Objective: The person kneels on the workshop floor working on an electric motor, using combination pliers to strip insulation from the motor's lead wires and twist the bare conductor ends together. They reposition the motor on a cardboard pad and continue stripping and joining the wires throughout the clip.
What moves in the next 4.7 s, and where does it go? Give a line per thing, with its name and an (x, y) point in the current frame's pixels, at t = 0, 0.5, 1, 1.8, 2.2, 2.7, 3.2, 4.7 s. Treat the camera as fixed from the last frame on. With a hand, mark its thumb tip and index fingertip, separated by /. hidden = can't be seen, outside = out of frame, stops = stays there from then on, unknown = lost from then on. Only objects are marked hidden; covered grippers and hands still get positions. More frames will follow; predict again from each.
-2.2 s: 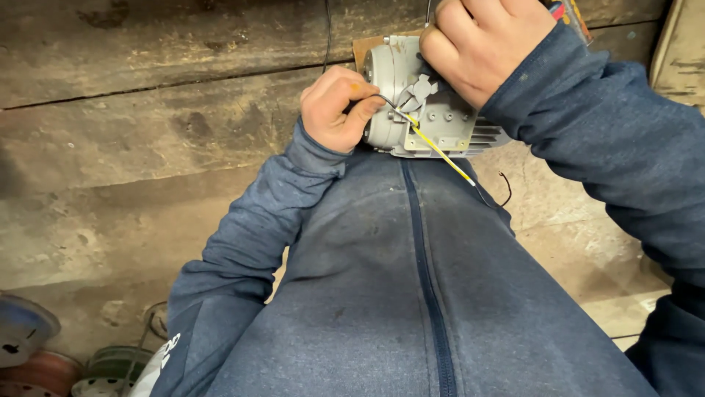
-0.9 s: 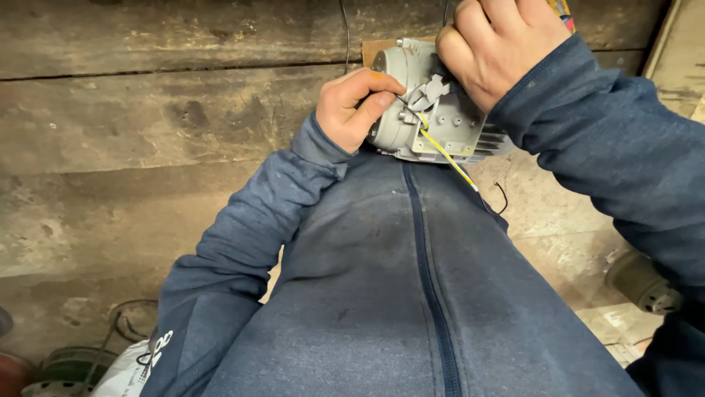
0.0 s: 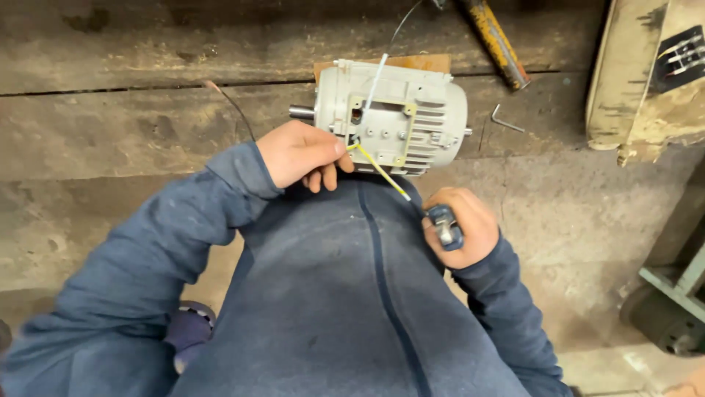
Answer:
red and blue handled pliers: (444, 228) (459, 219) (453, 219) (432, 309) (382, 222) (445, 209) (436, 235) (410, 169)
long black lead wire: (245, 119) (217, 142) (239, 122) (253, 48) (455, 124) (447, 122) (448, 117) (424, 125)
lead wire with yellow sleeve: (403, 194) (403, 194) (403, 194) (403, 194) (384, 215) (405, 179) (412, 163) (360, 157)
left hand: (339, 140)/(347, 166) (324, 171)/(324, 160) (327, 158)/(316, 139) (293, 149)/(294, 135) (342, 173)/(367, 169) (368, 167)/(363, 156) (376, 159)/(371, 149) (355, 158)/(358, 148)
right hand: (429, 221)/(430, 206) (445, 214)/(443, 199) (441, 216)/(436, 201) (402, 308)/(402, 294) (365, 217)/(391, 189) (423, 211)/(427, 188) (439, 248)/(429, 217) (423, 171)/(431, 129)

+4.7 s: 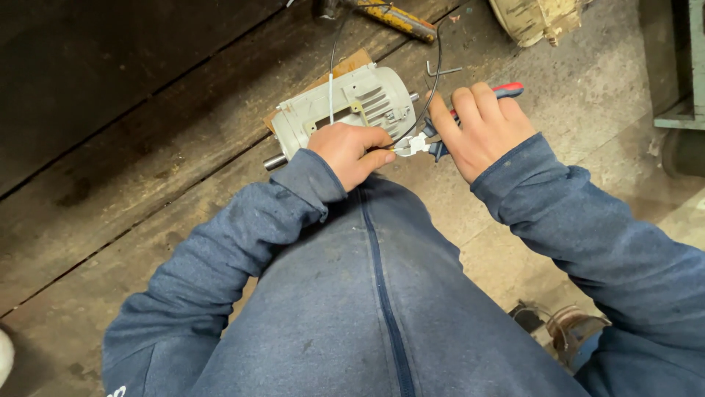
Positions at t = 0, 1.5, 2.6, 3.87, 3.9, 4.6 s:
long black lead wire: (430, 97) (417, 110) (409, 103) (409, 110) stops
right hand: (454, 129)/(439, 93) (455, 130)/(464, 128) (450, 128)/(441, 104) (454, 123)/(467, 128) (454, 123)/(467, 128) (457, 122)/(456, 112)

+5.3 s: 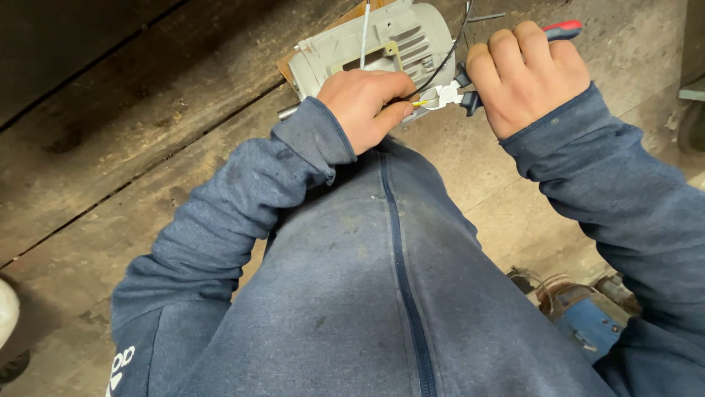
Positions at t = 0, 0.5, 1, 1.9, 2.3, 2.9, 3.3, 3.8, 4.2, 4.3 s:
long black lead wire: (454, 46) (452, 48) (445, 48) (449, 48) (451, 47) (444, 49) stops
left hand: (410, 108)/(409, 99) (411, 106)/(409, 97) (409, 105)/(406, 98) (409, 108)/(407, 98) (411, 112)/(404, 101) (411, 111)/(403, 101) (412, 113)/(403, 102) (411, 115)/(403, 106) (396, 119)/(397, 107) (398, 119)/(399, 107)
right hand: (490, 73)/(489, 50) (499, 78)/(503, 74) (492, 83)/(506, 77) (499, 70)/(506, 79) (482, 75)/(489, 59) (494, 79)/(502, 84) (487, 76)/(492, 70) (491, 86)/(504, 83) stops

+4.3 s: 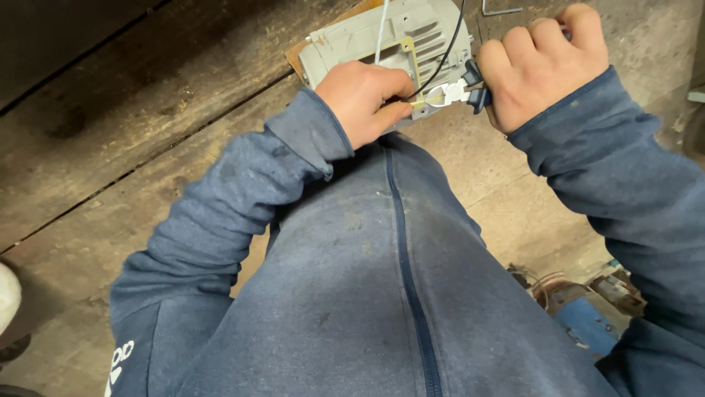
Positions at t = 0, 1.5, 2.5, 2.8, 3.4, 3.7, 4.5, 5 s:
right hand: (507, 70)/(519, 81) (501, 64)/(509, 63) (504, 69)/(515, 70) (499, 67)/(503, 59) (507, 67)/(513, 74) (500, 59)/(511, 64) (511, 67)/(517, 74) (498, 63)/(505, 62)

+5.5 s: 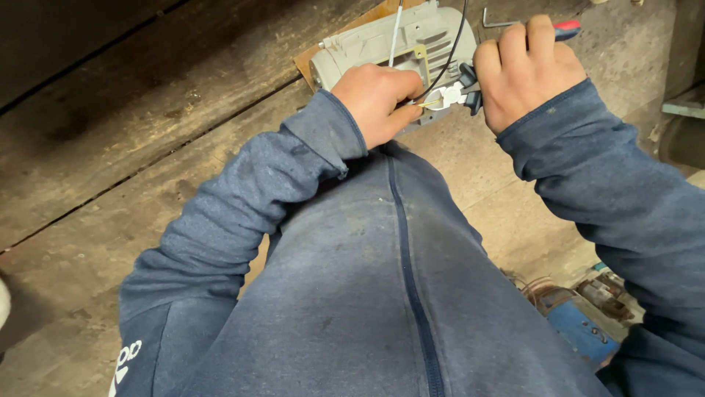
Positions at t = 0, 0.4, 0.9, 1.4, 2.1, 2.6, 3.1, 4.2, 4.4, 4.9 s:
long black lead wire: (456, 42) (452, 46) (447, 59) (453, 59) (463, 39) (459, 34) (458, 35) (442, 40) stops
right hand: (496, 70)/(503, 63) (506, 76)/(514, 85) (494, 86)/(511, 78) (501, 89)/(516, 87) (502, 76)/(510, 81) (493, 76)/(502, 80) (493, 77)/(502, 72) (496, 78)/(502, 76) (494, 76)/(498, 75) (493, 77)/(495, 53)

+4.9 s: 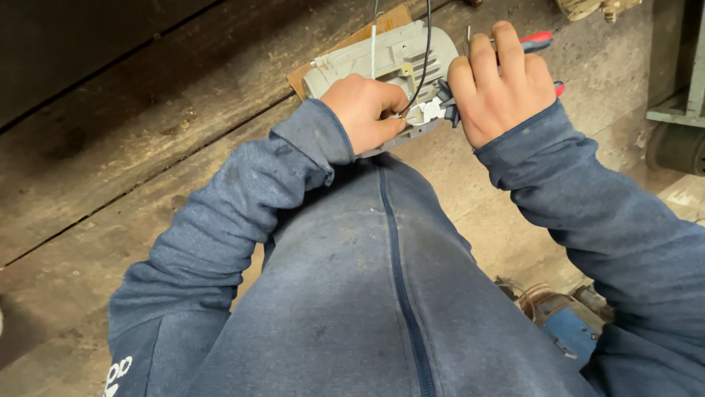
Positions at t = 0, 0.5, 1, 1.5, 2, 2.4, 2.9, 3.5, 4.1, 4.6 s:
red and blue handled pliers: (451, 104) (451, 104) (452, 103) (451, 106) (447, 109) (442, 109) (442, 116) (443, 110) (449, 116) (456, 105)
long black lead wire: (427, 51) (420, 49) (415, 44) (419, 40) (410, 51) (405, 63) (417, 69) (419, 66) (402, 47) (403, 49)
left hand: (400, 123)/(399, 117) (399, 127)/(417, 89) (393, 119)/(420, 80) (400, 124)/(417, 80) (391, 125)/(412, 86) (391, 119)/(404, 87) (390, 125)/(407, 94) (385, 128)/(413, 101) (389, 134)/(397, 119) (390, 137)/(397, 125)
right hand: (473, 85)/(474, 63) (470, 90)/(472, 74) (470, 92)/(470, 72) (473, 94)/(480, 94) (471, 97)/(479, 85) (474, 97)/(481, 101) (466, 98)/(480, 104) (464, 98)/(477, 96) (466, 99)/(474, 91) (465, 101)/(476, 99)

